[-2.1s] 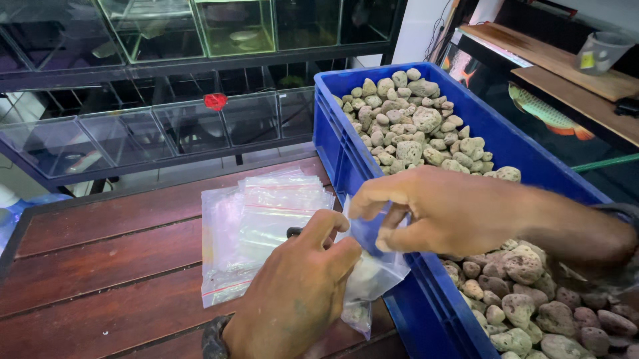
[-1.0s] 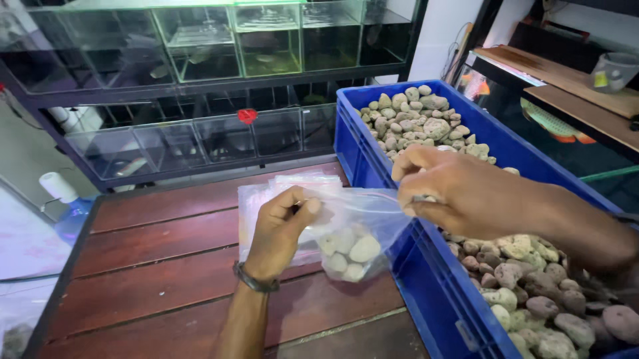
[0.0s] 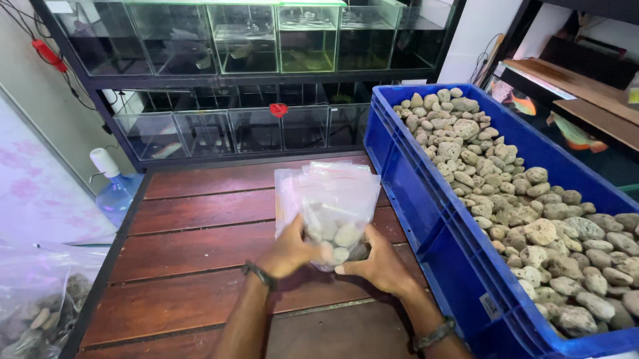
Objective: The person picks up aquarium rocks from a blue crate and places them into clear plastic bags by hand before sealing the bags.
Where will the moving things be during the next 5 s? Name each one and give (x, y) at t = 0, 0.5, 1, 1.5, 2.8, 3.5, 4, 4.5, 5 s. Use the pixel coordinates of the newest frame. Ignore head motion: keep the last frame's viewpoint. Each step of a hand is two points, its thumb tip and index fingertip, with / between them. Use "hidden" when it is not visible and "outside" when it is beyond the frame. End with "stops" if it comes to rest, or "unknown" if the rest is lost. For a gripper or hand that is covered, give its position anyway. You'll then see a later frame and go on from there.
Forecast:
clear zip bag of rocks: (337, 221) (341, 233) (338, 228) (339, 235) (339, 247) (346, 234) (342, 236) stops
left hand: (334, 253)/(322, 207) (341, 285)/(327, 221) (339, 274)/(321, 217) (341, 275)/(329, 220) (343, 271)/(328, 227) (343, 278)/(331, 226) (350, 274)/(336, 225) (360, 296)/(340, 224) (329, 246)/(331, 238)
right hand: (337, 271)/(344, 228) (340, 278)/(347, 228) (374, 254)/(363, 217) (341, 191)/(338, 199) (361, 244)/(337, 238) (482, 190)/(471, 179) (377, 211)/(374, 211) (369, 217)/(369, 217) (377, 216)/(374, 221)

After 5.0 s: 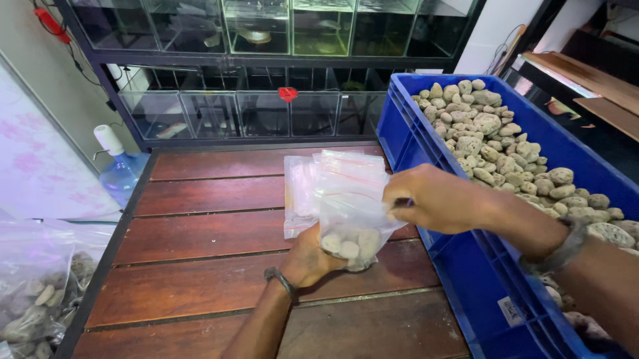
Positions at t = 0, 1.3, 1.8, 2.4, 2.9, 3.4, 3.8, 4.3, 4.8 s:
clear zip bag of rocks: (352, 229) (348, 227) (347, 230) (349, 230) (349, 228) (349, 226) (323, 212) (180, 153) (160, 148)
left hand: (342, 238)/(342, 229) (329, 189)/(331, 189) (340, 199)/(335, 191) (299, 178)/(302, 176) (342, 185)/(341, 187) (334, 184)/(332, 184) (315, 235)/(309, 210) (187, 196)/(183, 173) (171, 168)/(125, 144)
right hand: (395, 210)/(392, 216) (398, 197)/(400, 194) (373, 191)/(376, 198) (368, 192)/(381, 196) (381, 191)/(400, 192) (408, 186)/(414, 190) (330, 181)/(324, 182) (189, 110)/(197, 120) (172, 117)/(177, 125)

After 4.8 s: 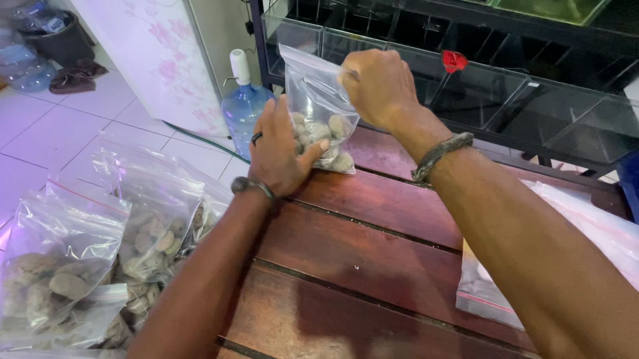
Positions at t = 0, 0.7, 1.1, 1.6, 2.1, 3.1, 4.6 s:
clear zip bag of rocks: (319, 115) (323, 109) (339, 137) (343, 138) (324, 140) (326, 129) (337, 137)
left hand: (324, 145)/(282, 97) (324, 128)/(279, 135) (335, 139)/(294, 118) (343, 186)/(334, 127) (331, 175)/(309, 134) (319, 174)/(315, 118) (517, 244)/(512, 205)
right hand: (350, 75)/(350, 88) (353, 91)/(350, 101) (359, 103)/(368, 80) (337, 156)/(346, 130) (334, 167)/(344, 124) (375, 103)/(380, 83) outside

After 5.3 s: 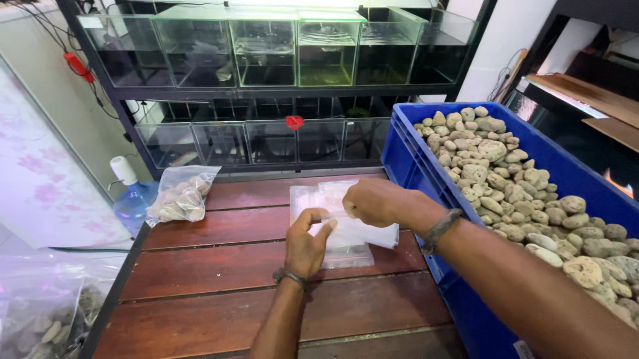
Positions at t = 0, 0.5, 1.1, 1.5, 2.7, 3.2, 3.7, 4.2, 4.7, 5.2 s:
clear zip bag: (357, 224) (363, 214) (396, 251) (400, 222) (348, 224) (383, 218) (405, 239) (404, 249) (401, 273) (458, 293)
left hand: (335, 223)/(329, 215) (356, 251)/(331, 233) (402, 227)/(395, 235) (404, 214)/(412, 231) (406, 219)/(395, 235) (410, 225)/(397, 236) (387, 228)/(372, 243) (387, 239)/(403, 235) (396, 284)/(381, 269) (466, 276)/(445, 261)
right hand: (349, 214)/(355, 213) (369, 202)/(377, 208) (398, 222)/(416, 235) (412, 218)/(412, 233) (420, 218)/(412, 223) (420, 219)/(419, 235) (457, 195)/(458, 216) (439, 225)/(404, 222) (445, 248)/(422, 244) (536, 222)/(525, 215)

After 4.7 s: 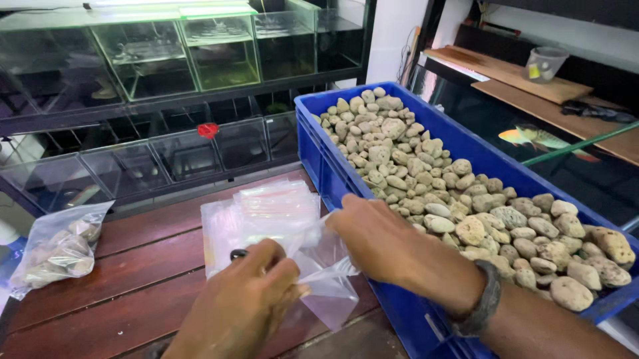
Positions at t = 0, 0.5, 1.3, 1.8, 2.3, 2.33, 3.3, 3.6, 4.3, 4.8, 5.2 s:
clear zip bag: (324, 271) (382, 277) (380, 272) (380, 268) (380, 267) (379, 267) (356, 292) (349, 283) (351, 257) (348, 255) (359, 254)
handful of porous rocks: hidden hidden hidden (441, 225) (439, 214) (439, 210) (373, 220) (369, 220) (351, 223) (340, 273) (356, 278)
left hand: (307, 292)/(291, 280) (367, 269)/(346, 258) (368, 266)/(346, 260) (370, 265)/(351, 261) (369, 262)/(349, 259) (369, 262)/(349, 259) (363, 259)/(351, 255) (360, 250)/(347, 246) (352, 237)/(346, 235) (343, 226)/(329, 226) (351, 242)/(346, 243)
right hand: (352, 241)/(331, 241) (422, 198)/(416, 191) (410, 252)/(398, 211) (427, 248)/(418, 223) (431, 226)/(427, 219) (431, 222)/(427, 217) (359, 237)/(359, 232) (353, 236)/(366, 249) (334, 169)/(334, 204) (390, 249)/(381, 248) (395, 259)/(390, 260)

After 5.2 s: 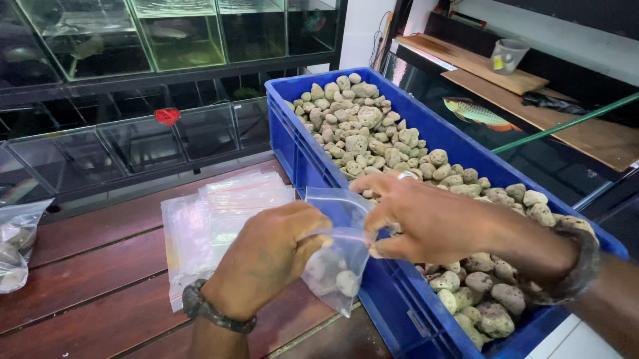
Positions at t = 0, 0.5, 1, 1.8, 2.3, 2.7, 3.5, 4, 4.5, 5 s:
clear zip bag: (336, 251) (353, 255) (360, 256) (357, 256) (358, 255) (354, 257) stops
handful of porous rocks: (333, 277) (344, 280) (346, 284) (344, 287) (345, 286) (342, 287) hidden hidden hidden hidden
handful of porous rocks: hidden hidden (443, 251) (440, 240) (419, 202) (372, 212) (344, 277) hidden hidden hidden
left hand: (328, 239)/(322, 240) (340, 249)/(332, 265) (342, 251)/(339, 263) (342, 251)/(340, 262) (345, 249)/(340, 260) (343, 244)/(331, 260) (347, 254)/(336, 265) (344, 249)/(338, 264) stops
right hand: (374, 255)/(368, 256) (431, 280)/(413, 247) (433, 278)/(415, 249) (432, 253)/(422, 242) (408, 207)/(416, 219) (335, 196)/(334, 203) (418, 268)/(379, 223) (415, 284)/(375, 237) (429, 276)/(397, 250) (432, 266)/(391, 249)

